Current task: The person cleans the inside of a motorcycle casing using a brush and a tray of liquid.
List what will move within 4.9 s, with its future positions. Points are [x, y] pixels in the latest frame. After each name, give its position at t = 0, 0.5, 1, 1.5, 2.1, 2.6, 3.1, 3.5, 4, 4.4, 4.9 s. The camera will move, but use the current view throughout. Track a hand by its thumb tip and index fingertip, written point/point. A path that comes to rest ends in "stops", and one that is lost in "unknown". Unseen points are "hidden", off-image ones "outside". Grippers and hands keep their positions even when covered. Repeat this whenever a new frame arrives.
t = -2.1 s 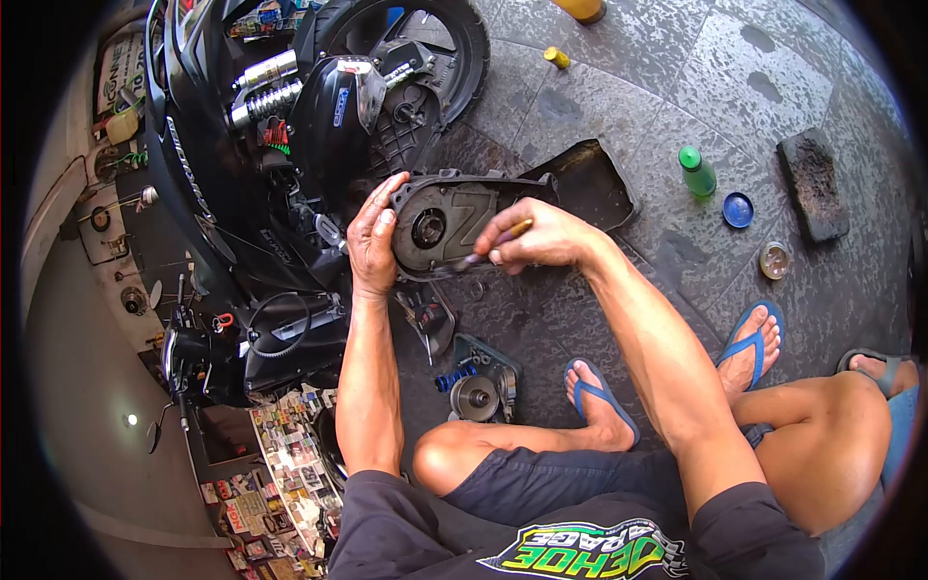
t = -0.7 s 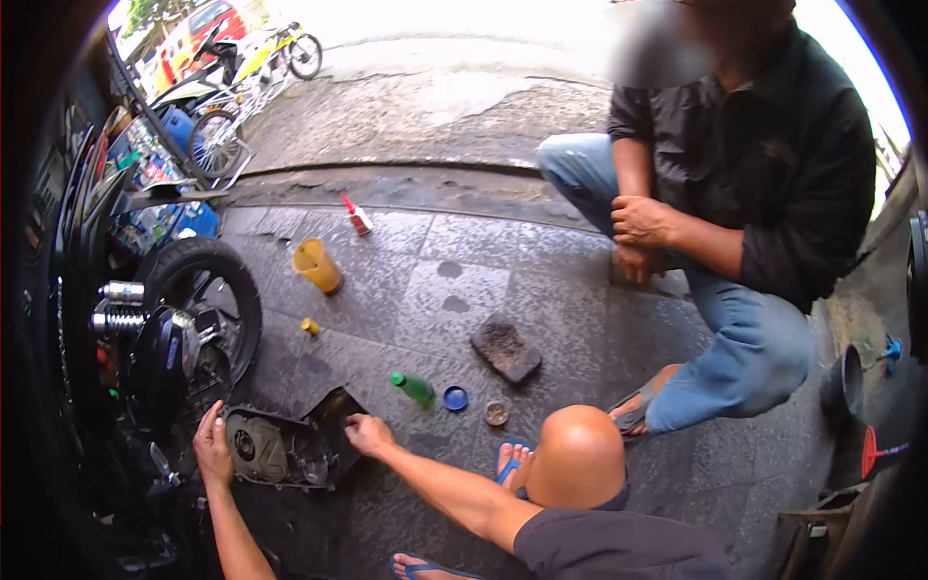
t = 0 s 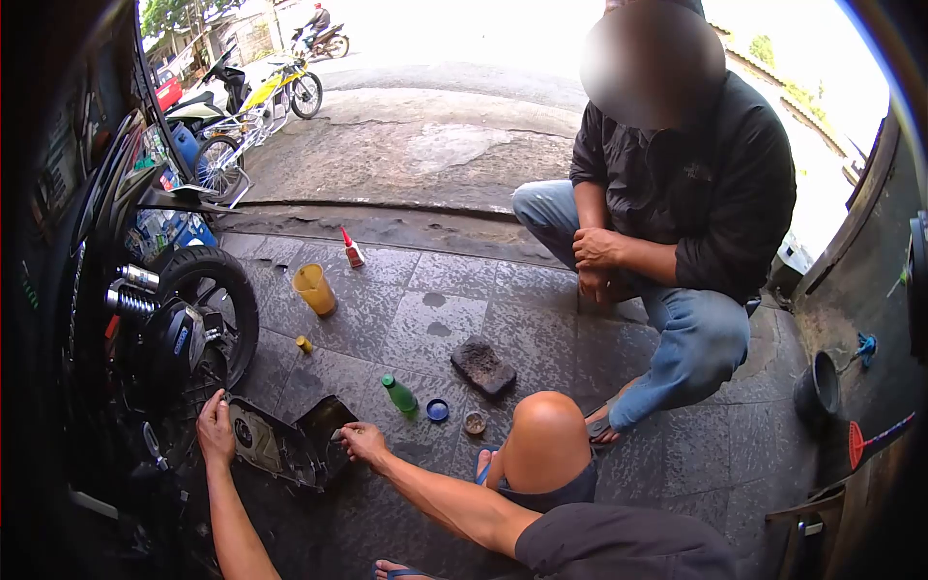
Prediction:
grey metal motorcycle transmission casing: [273, 447] [268, 454] [268, 453] [269, 453] [263, 455] [266, 454] [263, 449] [261, 451] [273, 471] [269, 465] [263, 458]
small paintbrush: [339, 436] [358, 447] [355, 443] [351, 444] [357, 441] [365, 436] [319, 457] [319, 457] hidden hidden hidden
left hand: [220, 399]/[221, 388] [208, 410]/[208, 399] [209, 409]/[209, 398] [211, 408]/[211, 398] [212, 409]/[212, 399] [211, 406]/[211, 395] [208, 396]/[209, 389] [202, 402]/[202, 393] [231, 399]/[229, 392] [208, 410]/[205, 406] [212, 408]/[210, 401]
right hand: [340, 424]/[341, 423] [354, 437]/[355, 439] [352, 434]/[357, 431] [349, 435]/[350, 433] [358, 429]/[353, 435] [356, 433]/[361, 430] outside/[338, 529] unknown

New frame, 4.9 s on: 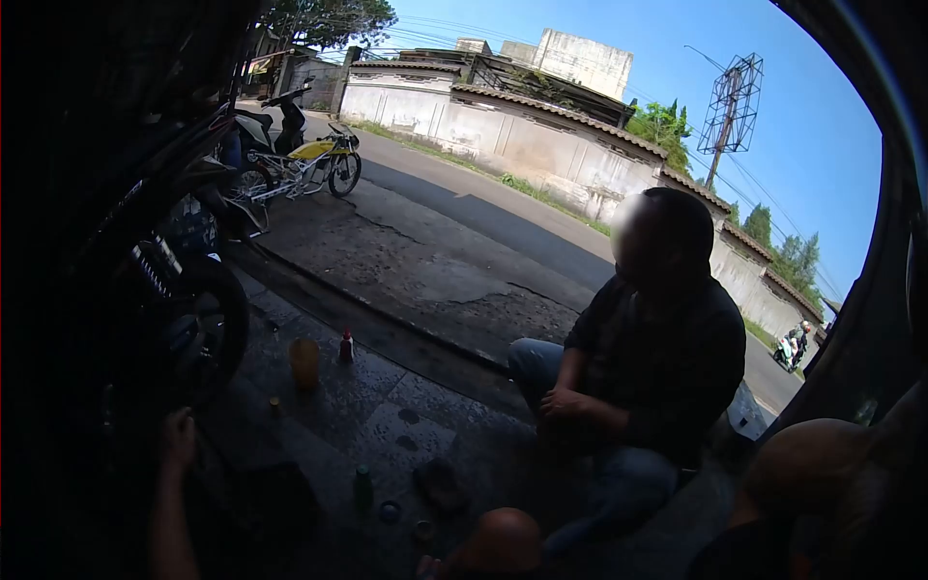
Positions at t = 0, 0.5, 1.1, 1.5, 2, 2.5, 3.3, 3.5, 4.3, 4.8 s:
left hand: [187, 417]/[185, 409] [189, 413]/[186, 403] [191, 415]/[190, 406] [196, 422]/[192, 415] [186, 421]/[182, 414] [187, 415]/[185, 407] [202, 416]/[199, 407] [208, 416]/[205, 407] [206, 412]/[202, 404] [199, 414]/[193, 406]

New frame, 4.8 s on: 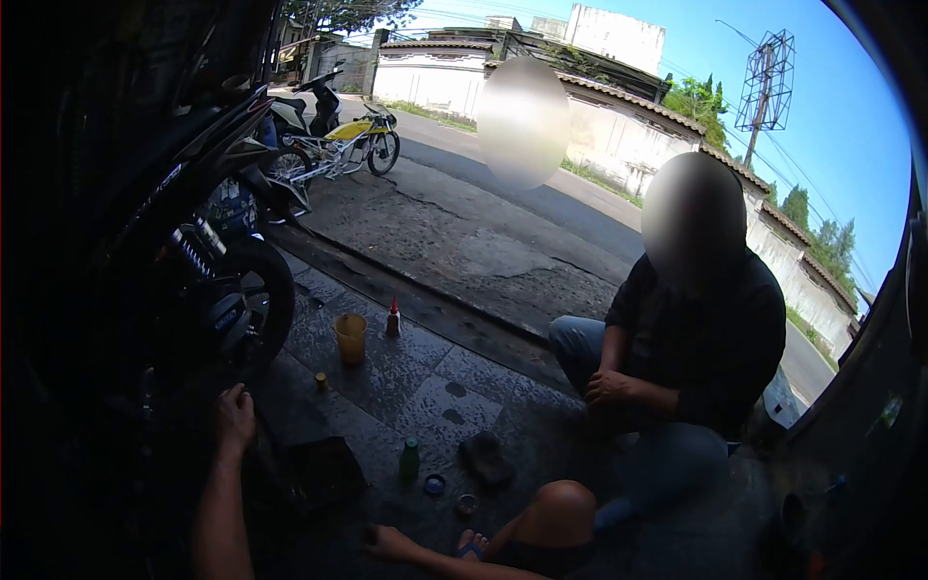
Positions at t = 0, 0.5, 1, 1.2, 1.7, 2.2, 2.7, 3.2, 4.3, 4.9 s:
grey metal motorcycle transmission casing: [270, 464] [269, 461] [268, 464] [272, 463] [272, 462] [259, 491] [259, 461] [264, 455] stops
small paintbrush: hidden [363, 484] [363, 484] [363, 484] [363, 484] [363, 484] [355, 483] [331, 444] [300, 464] [300, 445]
left hand: [246, 391]/[239, 383] [232, 387]/[229, 380] [229, 393]/[225, 384] [234, 392]/[230, 385] [238, 393]/[233, 385] [234, 397]/[228, 391] [229, 398]/[224, 390] [215, 397]/[216, 392] [219, 402]/[221, 396] [225, 402]/[225, 394]
right hand: [359, 542]/[365, 533] [376, 528]/[383, 521] [371, 540]/[380, 533] [368, 544]/[378, 536] [371, 542]/[382, 541] [360, 518]/[369, 518] [348, 475]/[356, 472] [343, 437]/[333, 437] [307, 457]/[299, 457] [311, 440]/[305, 440]

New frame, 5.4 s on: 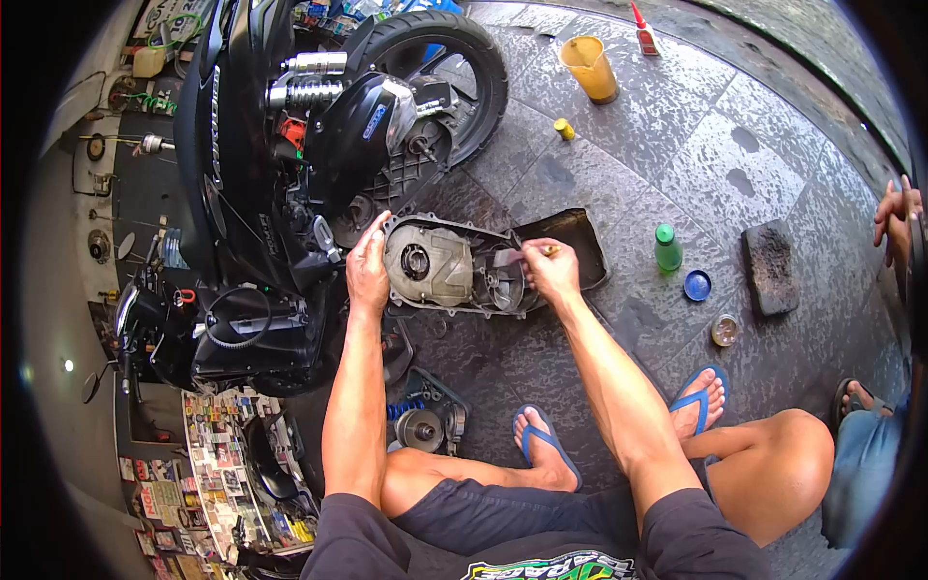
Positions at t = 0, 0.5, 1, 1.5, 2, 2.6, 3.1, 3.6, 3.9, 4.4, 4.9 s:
small paintbrush: [521, 255] [538, 255] [531, 246] [507, 252] [509, 252] [562, 265] [501, 294] [499, 280] [498, 288] [497, 293] [513, 292]
right hand: [522, 237]/[520, 241] [541, 249]/[535, 248] [534, 233]/[535, 239] [507, 241]/[504, 243] [517, 247]/[510, 240] [557, 260]/[561, 258] [504, 297]/[498, 291] [504, 289]/[496, 280] [505, 290]/[501, 283] [505, 286]/[499, 282] [524, 283]/[516, 279]

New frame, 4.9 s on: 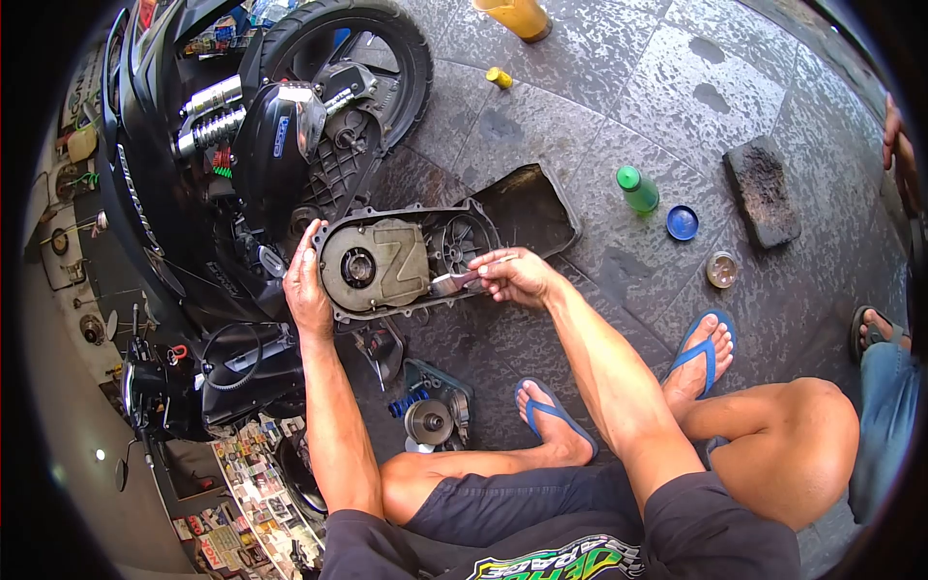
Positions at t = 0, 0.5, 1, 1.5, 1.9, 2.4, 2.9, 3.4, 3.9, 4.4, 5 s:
small paintbrush: [471, 275] [462, 261] [485, 273] [497, 257] [498, 265] [503, 254] [522, 240] [487, 252] stops
right hand: [480, 263]/[472, 260] [465, 264]/[459, 260] [490, 277]/[484, 271] [511, 253]/[503, 246] [510, 264]/[501, 260] [519, 249]/[511, 243] [522, 240]/[518, 232] [493, 257]/[493, 249] [477, 241]/[475, 240] [482, 243]/[479, 242] [485, 242]/[485, 241]

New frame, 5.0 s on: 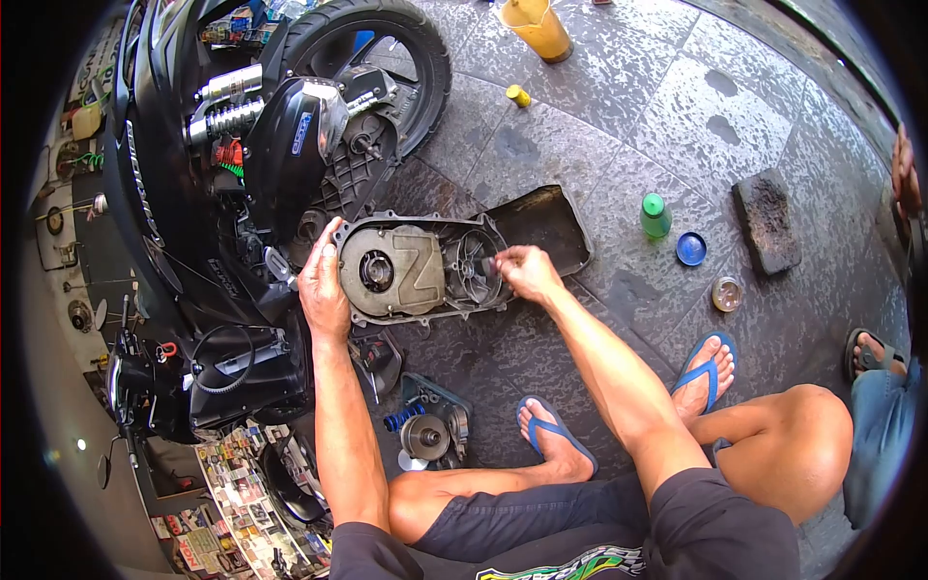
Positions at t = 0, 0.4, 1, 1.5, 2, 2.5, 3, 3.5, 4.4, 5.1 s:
small paintbrush: [497, 264] [498, 271] [499, 257] [496, 261] [485, 261] [527, 240] [487, 260] [539, 245] [543, 245] [511, 252]
right hand: [501, 259]/[499, 258] [498, 265]/[494, 262] [510, 262]/[504, 253] [504, 260]/[500, 253] [491, 268]/[484, 257] [527, 253]/[527, 239] [493, 254]/[491, 253] [539, 249]/[537, 243] [544, 252]/[541, 244] [517, 258]/[514, 253]

